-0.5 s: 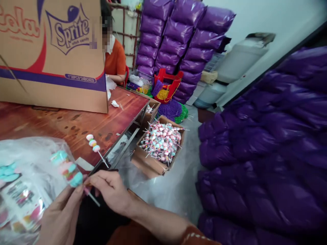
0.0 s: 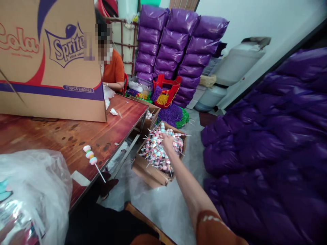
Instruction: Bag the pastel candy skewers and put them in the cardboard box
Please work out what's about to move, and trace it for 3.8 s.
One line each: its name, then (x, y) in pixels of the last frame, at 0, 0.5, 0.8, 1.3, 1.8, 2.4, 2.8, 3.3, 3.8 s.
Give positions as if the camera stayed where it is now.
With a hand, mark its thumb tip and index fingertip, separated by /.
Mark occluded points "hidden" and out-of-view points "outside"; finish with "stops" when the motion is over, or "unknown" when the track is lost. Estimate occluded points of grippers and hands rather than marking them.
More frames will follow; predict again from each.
pastel candy skewer: (92, 159) (92, 159) (92, 159) (92, 159) (92, 159) (92, 159) (92, 159) (93, 158) (56, 203)
clear printed candy wrapper: hidden hidden (30, 222) (29, 234) (40, 224) (45, 219) (45, 217) (21, 228) outside
right hand: (161, 131)/(160, 131) (120, 166)/(118, 165) (27, 230)/(31, 223) (41, 218)/(52, 227) (58, 203)/(70, 213) (62, 200)/(75, 209) (72, 186)/(80, 199) (97, 166)/(98, 166) (74, 205)/(70, 208)

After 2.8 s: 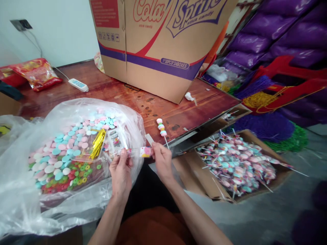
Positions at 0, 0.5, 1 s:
pastel candy skewer: (162, 131) (162, 130) (145, 148)
clear printed candy wrapper: (138, 152) (125, 150) (116, 147)
left hand: (126, 149)/(124, 157) (114, 147)/(115, 152) (105, 145)/(109, 150)
right hand: (155, 143)/(156, 155) (165, 138)/(165, 139) (159, 157)/(156, 158)

